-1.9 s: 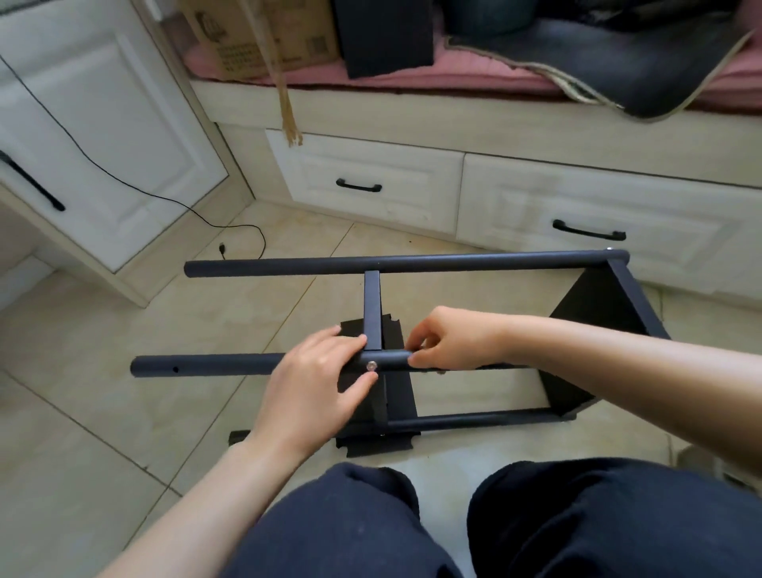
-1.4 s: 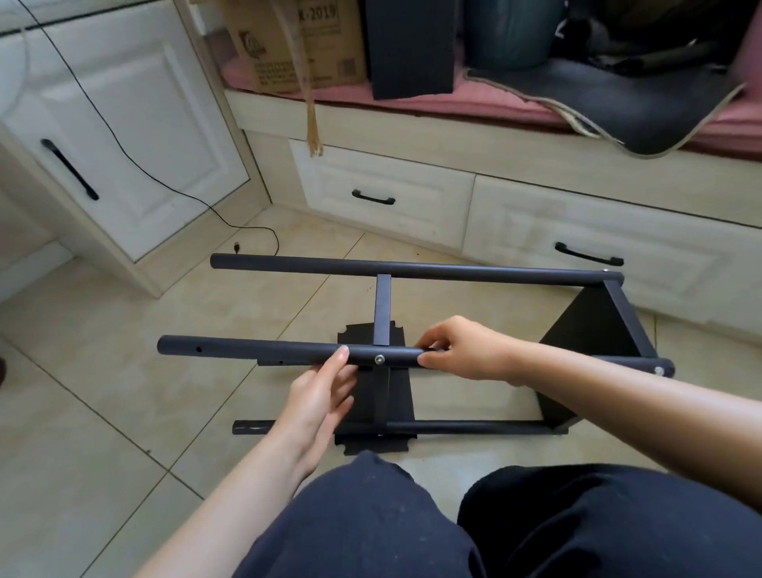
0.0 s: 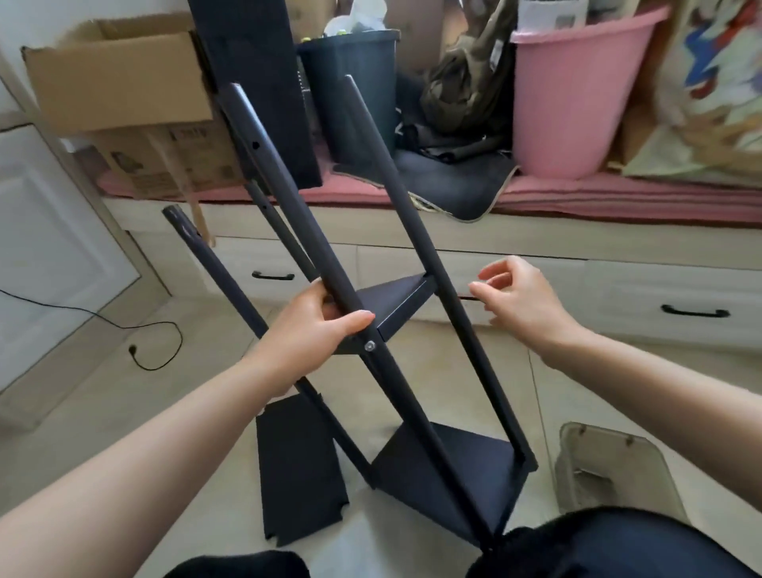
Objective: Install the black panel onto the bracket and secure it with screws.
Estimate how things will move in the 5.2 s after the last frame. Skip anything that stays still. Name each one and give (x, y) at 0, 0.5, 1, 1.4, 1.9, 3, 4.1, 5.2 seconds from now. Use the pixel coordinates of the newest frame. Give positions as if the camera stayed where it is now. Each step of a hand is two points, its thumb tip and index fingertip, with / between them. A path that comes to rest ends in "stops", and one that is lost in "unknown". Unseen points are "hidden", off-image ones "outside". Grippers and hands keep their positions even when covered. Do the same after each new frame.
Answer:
black four-legged shelf frame: (379, 307) (412, 346) (428, 352) (437, 364) (442, 376) (445, 367) (450, 367) (465, 362)
left hand: (375, 309)/(356, 294) (394, 393)/(393, 372) (356, 389)/(362, 371) (363, 402)/(352, 393) (428, 446)/(423, 462) (460, 437)/(484, 384) (511, 462)/(483, 401) (519, 434)/(486, 398)
right hand: (468, 281)/(476, 278) (495, 294)/(492, 272) (492, 367)/(491, 335) (504, 393)/(507, 368) (508, 425)/(511, 395) (514, 405)/(519, 400) (521, 406)/(516, 363) (595, 535)/(598, 536)

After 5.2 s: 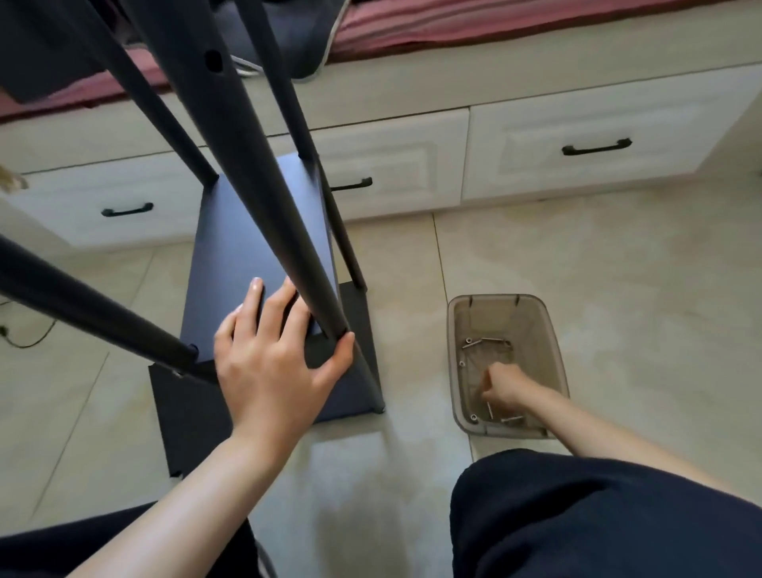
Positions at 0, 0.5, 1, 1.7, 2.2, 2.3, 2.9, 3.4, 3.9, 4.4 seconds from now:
black four-legged shelf frame: (256, 256) (261, 251) (242, 253) (240, 257) (220, 269) (236, 265) (243, 263) stops
silver screw: hidden hidden hidden (346, 359) (368, 370) (371, 355) (357, 343) (352, 335) stops
left hand: (336, 325)/(303, 293) (336, 323)/(300, 297) (338, 327)/(303, 300) (324, 340)/(305, 277) (292, 349)/(299, 374) (303, 351)/(313, 372) (322, 325)/(327, 326) (321, 323)/(333, 323) (321, 323)/(334, 325) (322, 322)/(337, 327)
right hand: (483, 394)/(487, 394) (489, 397)/(491, 391) (484, 380)/(478, 377) (354, 392)/(361, 367) (386, 379)/(382, 375) (390, 373)/(383, 367) (368, 362)/(369, 359) (356, 343)/(363, 342) (349, 337)/(356, 339) (354, 334)/(357, 337)

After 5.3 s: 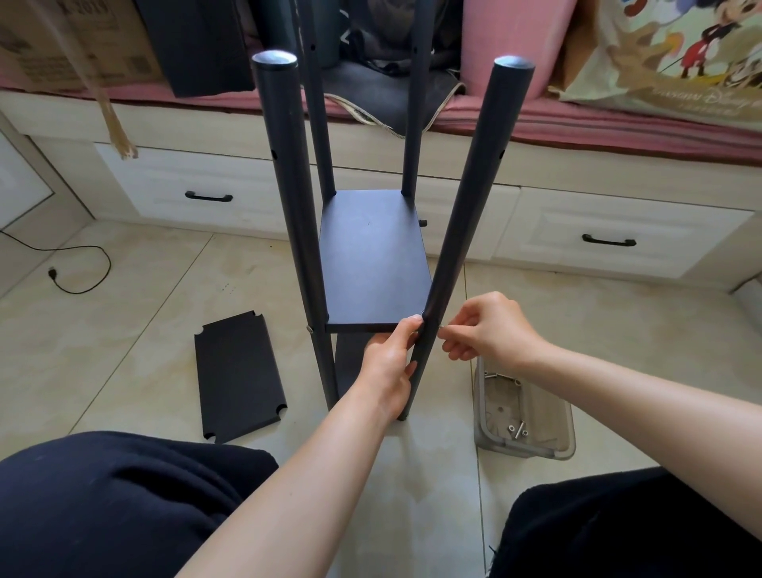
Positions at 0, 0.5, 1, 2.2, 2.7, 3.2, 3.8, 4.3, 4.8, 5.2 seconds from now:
black four-legged shelf frame: (374, 259) (374, 259) (373, 258) (372, 257) (372, 256) (372, 257) (374, 252) (375, 251) (375, 258) (391, 258)
left hand: (419, 315)/(425, 323) (418, 316)/(425, 321) (418, 316)/(425, 321) (418, 313)/(426, 321) (412, 306)/(425, 309) (420, 310)/(430, 318) (417, 323)/(403, 282) (438, 319)/(398, 295) (433, 318)/(401, 301) (435, 317)/(405, 297)
right hand: (442, 331)/(454, 339) (441, 329)/(456, 339) (436, 330)/(449, 348) (440, 324)/(454, 343) (436, 326)/(444, 345) (437, 323)/(441, 345) (445, 316)/(437, 324) (462, 316)/(459, 323) (518, 386)/(517, 390) (481, 392)/(483, 387)

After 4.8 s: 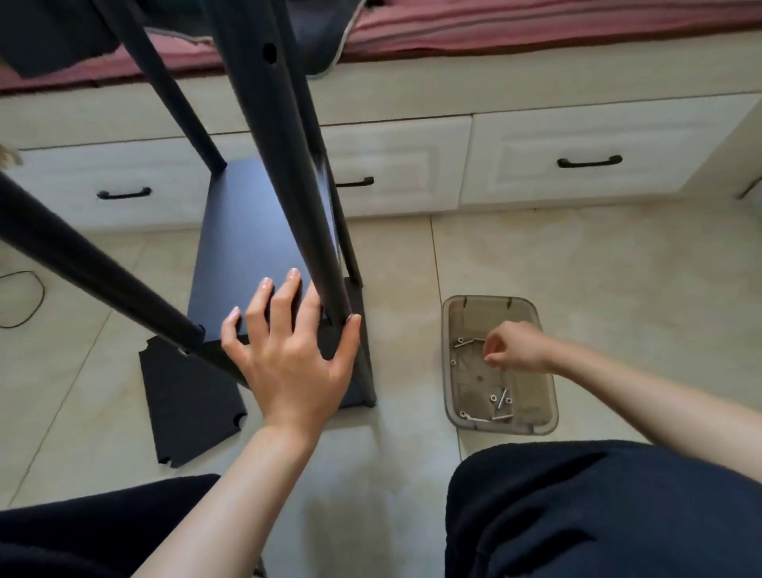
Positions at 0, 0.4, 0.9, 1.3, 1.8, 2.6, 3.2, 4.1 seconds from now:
black four-legged shelf frame: (256, 248) (277, 244) (277, 246) (256, 240) (236, 231) (80, 265) (92, 297) (158, 329)
small silver nut: hidden hidden hidden (414, 329) hidden hidden hidden (197, 332)
left hand: (345, 311)/(310, 293) (346, 309)/(313, 288) (348, 309)/(317, 288) (352, 315)/(320, 288) (340, 309)/(301, 245) (89, 326)/(86, 269) (99, 349)/(89, 309) (178, 383)/(169, 362)
right hand: (486, 359)/(487, 361) (454, 364)/(458, 357) (462, 358)/(467, 355) (409, 329)/(414, 329) (340, 304)/(340, 309) (192, 315)/(194, 325) (182, 319)/(188, 327) (196, 330)/(197, 334)

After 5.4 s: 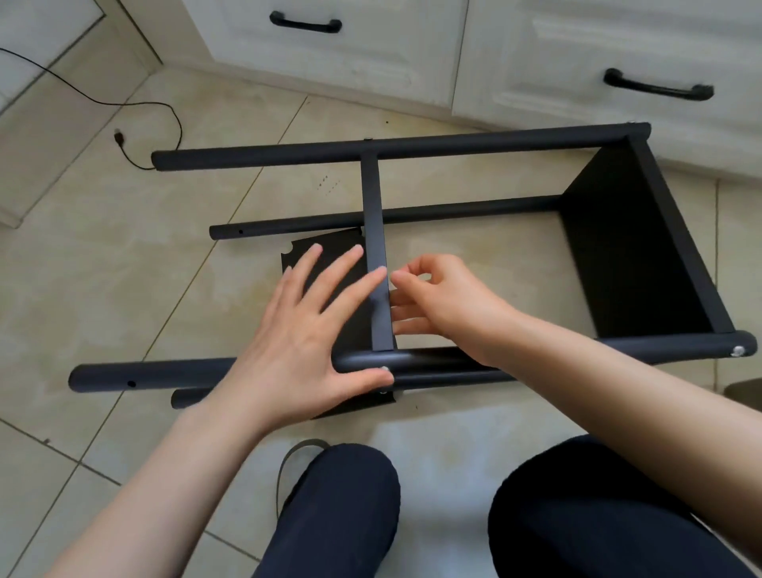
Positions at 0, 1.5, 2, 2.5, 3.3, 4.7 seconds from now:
left hand: (394, 374)/(383, 267) (401, 379)/(408, 308) stops
right hand: (393, 269)/(392, 280) (393, 359)/(398, 353) (395, 352)/(398, 351) (392, 355)/(397, 355) (385, 358)/(390, 365) (389, 355)/(390, 361)

